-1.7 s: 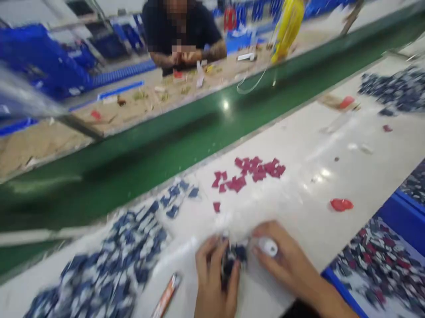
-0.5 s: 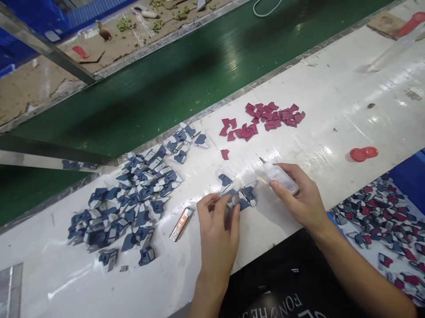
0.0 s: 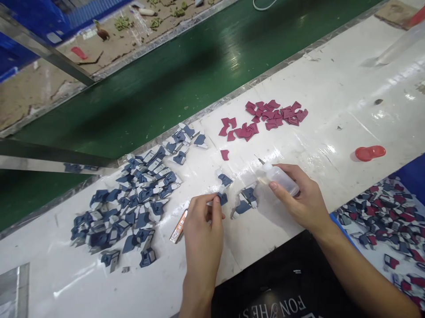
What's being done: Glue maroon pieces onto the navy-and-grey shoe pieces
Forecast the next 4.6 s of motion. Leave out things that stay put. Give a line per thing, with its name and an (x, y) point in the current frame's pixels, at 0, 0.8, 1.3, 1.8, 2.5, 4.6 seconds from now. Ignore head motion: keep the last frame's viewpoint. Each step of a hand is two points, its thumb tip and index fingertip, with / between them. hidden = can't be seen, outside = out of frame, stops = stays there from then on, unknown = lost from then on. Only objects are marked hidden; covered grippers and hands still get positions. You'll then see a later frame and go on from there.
clear plastic glue bottle: (282, 180) (272, 174) (285, 179) (291, 176) (295, 188) (283, 190)
navy-and-grey shoe piece: (242, 208) (239, 207) (237, 207) (238, 211) (242, 216) (244, 201)
right hand: (270, 181)/(271, 170) (257, 183)/(268, 163) (273, 181)/(275, 170) (282, 175)/(279, 173) (288, 185)/(282, 185) (281, 197)/(274, 196)

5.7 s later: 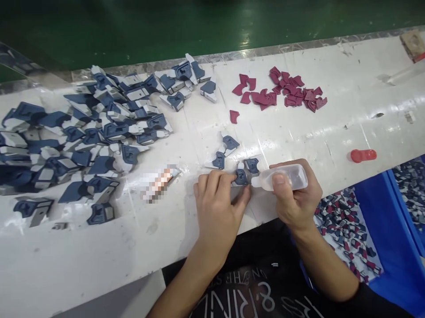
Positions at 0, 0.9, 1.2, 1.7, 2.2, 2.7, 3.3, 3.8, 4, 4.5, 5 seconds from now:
clear plastic glue bottle: (282, 178) (279, 162) (280, 168) (301, 161) (302, 160) (299, 193) (286, 198) (295, 202) (294, 195) (285, 193) (307, 189)
navy-and-grey shoe piece: (218, 162) (218, 162) (218, 162) (218, 162) (215, 168) (246, 196) stops
left hand: (243, 184)/(238, 182) (241, 184)/(238, 182) (242, 183)/(238, 182) (245, 181)/(240, 174) (222, 175)/(215, 172) (247, 205)/(245, 199) (248, 205)/(244, 199) (246, 205)/(243, 199) (246, 205)/(244, 199) (247, 206)/(244, 199) (243, 203)/(243, 197)
right hand: (271, 173)/(271, 172) (266, 158)/(268, 161) (268, 162)/(269, 166) (299, 153)/(286, 159) (303, 153)/(287, 159) (293, 187)/(287, 186) (276, 195)/(275, 192) (282, 197)/(285, 195) (281, 189)/(284, 187) (272, 189)/(276, 183) (302, 182)/(293, 183)

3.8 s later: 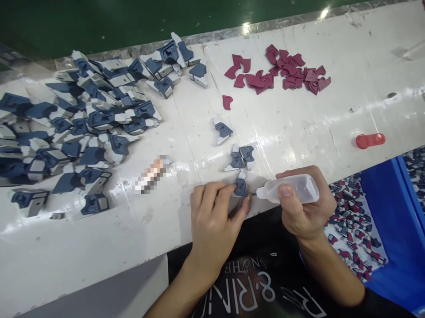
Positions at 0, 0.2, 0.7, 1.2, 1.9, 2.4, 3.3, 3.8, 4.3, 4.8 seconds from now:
clear plastic glue bottle: (290, 190) (289, 183) (280, 180) (303, 175) (329, 163) (348, 166) (292, 182) (292, 185) (299, 178) (292, 178)
navy-and-grey shoe piece: (241, 186) (241, 187) (240, 186) (238, 186) hidden hidden (232, 151) stops
navy-and-grey shoe piece: (247, 155) (247, 155) (247, 155) (247, 155) (260, 162) (269, 167) (249, 185) stops
left hand: (241, 195)/(237, 188) (241, 195)/(238, 188) (242, 195)/(238, 189) (237, 193)/(236, 186) (234, 160)/(260, 136) (258, 173)/(269, 153) (248, 195)/(243, 187) stops
right hand: (276, 184)/(280, 182) (275, 176)/(278, 175) (265, 176)/(270, 170) (298, 168)/(288, 169) (349, 152)/(316, 159) (372, 157)/(336, 164) (282, 178)/(280, 178) (278, 182)/(280, 181) (287, 172)/(288, 173) (281, 172)/(282, 172)

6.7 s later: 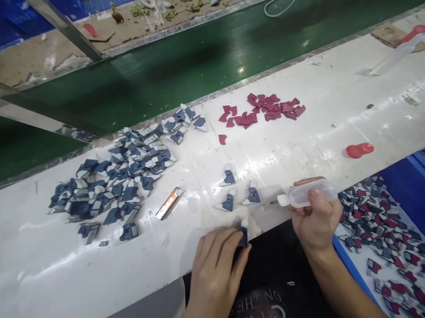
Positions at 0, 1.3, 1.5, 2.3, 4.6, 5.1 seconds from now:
clear plastic glue bottle: (309, 194) (268, 218) (269, 218) (267, 211) (230, 157) (230, 157)
navy-and-grey shoe piece: (243, 235) (247, 213) (247, 213) (247, 213) hidden hidden
left hand: (239, 243)/(243, 235) (248, 223)/(241, 216) stops
right hand: (307, 187)/(296, 191) (272, 210)/(275, 211) (273, 208)/(277, 209) (267, 204)/(270, 202) (274, 182)/(263, 184) (279, 188)/(262, 179)

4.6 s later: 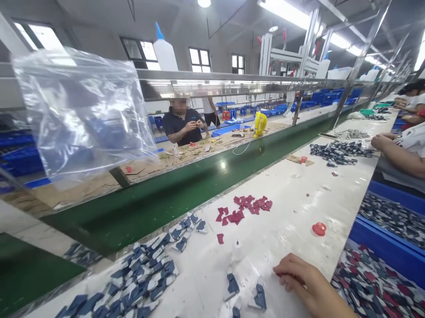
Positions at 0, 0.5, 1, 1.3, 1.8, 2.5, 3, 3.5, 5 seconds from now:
navy-and-grey shoe piece: hidden hidden hidden outside outside outside outside outside (279, 310)
maroon piece: hidden (281, 271) (274, 272) (276, 281) (280, 295) outside outside hidden (281, 313)
right hand: (280, 276)/(273, 281) (289, 285)/(271, 275) (293, 282)/(287, 283) (287, 290)/(275, 279) outside outside/(284, 315) outside (271, 312)/(286, 317) outside

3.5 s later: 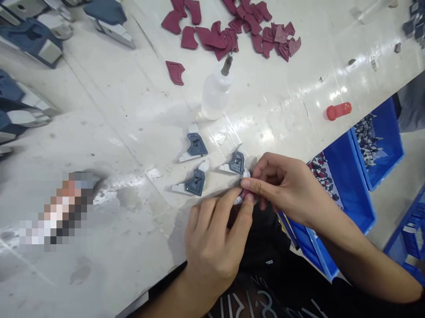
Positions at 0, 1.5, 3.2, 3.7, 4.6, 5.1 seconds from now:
navy-and-grey shoe piece: (244, 187) (246, 181) hidden hidden (280, 132) (280, 132)
navy-and-grey shoe piece: (236, 163) (236, 163) (236, 163) (236, 163) (236, 163) (252, 178)
maroon piece: hidden (247, 182) hidden hidden (278, 130) (278, 130)
maroon piece: hidden hidden (281, 98) (290, 115) hidden hidden
right hand: (239, 186)/(254, 186) (243, 193)/(252, 192) (282, 110)/(264, 113) (289, 132)/(282, 118) (288, 182)/(281, 172) (296, 193)/(291, 190)

